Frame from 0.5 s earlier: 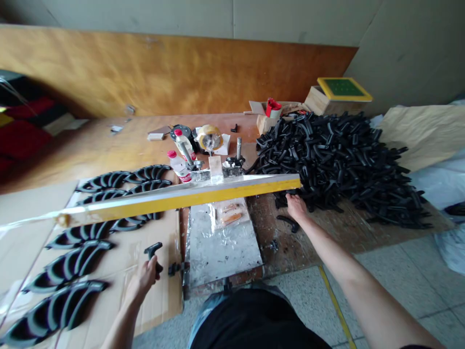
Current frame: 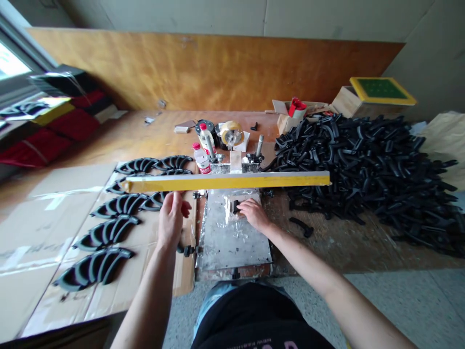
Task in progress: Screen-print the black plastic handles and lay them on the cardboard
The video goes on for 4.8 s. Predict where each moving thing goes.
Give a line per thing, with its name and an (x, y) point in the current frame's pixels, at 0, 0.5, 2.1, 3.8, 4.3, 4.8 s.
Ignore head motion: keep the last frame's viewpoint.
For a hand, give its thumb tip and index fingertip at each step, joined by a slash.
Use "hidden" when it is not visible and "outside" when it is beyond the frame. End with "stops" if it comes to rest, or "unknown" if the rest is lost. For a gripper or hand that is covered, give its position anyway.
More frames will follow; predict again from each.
screen-printing frame with green mesh: (231, 177) (235, 223) (235, 174) (237, 227) (236, 186) hidden
curved black plastic handle: (241, 207) hidden (173, 238) stops
curved black plastic handle: (302, 226) hidden hidden hidden (232, 208) hidden
left hand: (180, 196)/(186, 198) (184, 214)/(195, 208) (179, 180)/(188, 174) (191, 217)/(200, 216) (180, 182)/(191, 179) unknown

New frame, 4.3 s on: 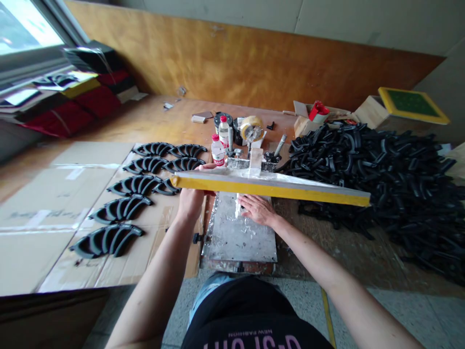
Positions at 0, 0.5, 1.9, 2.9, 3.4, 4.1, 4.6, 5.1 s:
screen-printing frame with green mesh: (262, 182) hidden (248, 223) (249, 174) (249, 174) (248, 224) stops
small wooden squeegee: (256, 160) (256, 160) (249, 185) (252, 158) (252, 158) (252, 158) (254, 207) (249, 187)
curved black plastic handle: (246, 204) hidden hidden (167, 232) hidden hidden hidden hidden
right hand: (241, 214)/(237, 203) (285, 180)/(283, 174) (249, 192)/(246, 183) (294, 211)/(288, 210) (259, 209)/(254, 205) (266, 179)/(266, 165) (255, 207)/(252, 209) (249, 194)/(244, 186)

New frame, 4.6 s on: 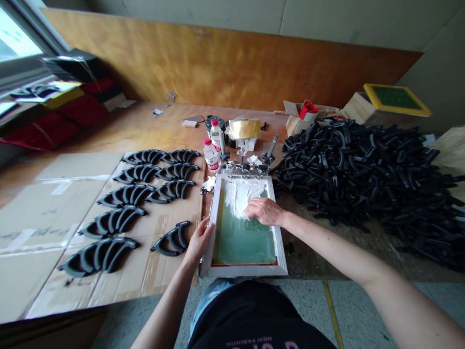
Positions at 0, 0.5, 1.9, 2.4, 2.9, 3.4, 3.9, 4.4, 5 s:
screen-printing frame with green mesh: (244, 224) (246, 226) (258, 175) (258, 175) (250, 212) (245, 224) (245, 225) (253, 203) (268, 167)
small wooden squeegee: (250, 210) (244, 190) (250, 163) (250, 163) (250, 163) (245, 197) (246, 214) (249, 162) (249, 162)
curved black plastic handle: hidden hidden (301, 196) (248, 204) hidden hidden hidden hidden (213, 229)
left hand: (213, 224)/(212, 218) (212, 222)/(210, 214) (167, 250)/(174, 263) (187, 192)/(194, 191) (192, 202)/(206, 201) (213, 226)/(212, 218) (213, 225)/(211, 218) (190, 191)/(205, 189) (213, 229)/(224, 234)
right hand: (252, 210)/(248, 212) (244, 197)/(239, 190) (299, 192)/(298, 186) (251, 210)/(244, 207) (277, 190)/(273, 188) (248, 198)/(246, 197) (249, 213)/(244, 214) (278, 163)/(278, 159) (226, 233)/(225, 230)

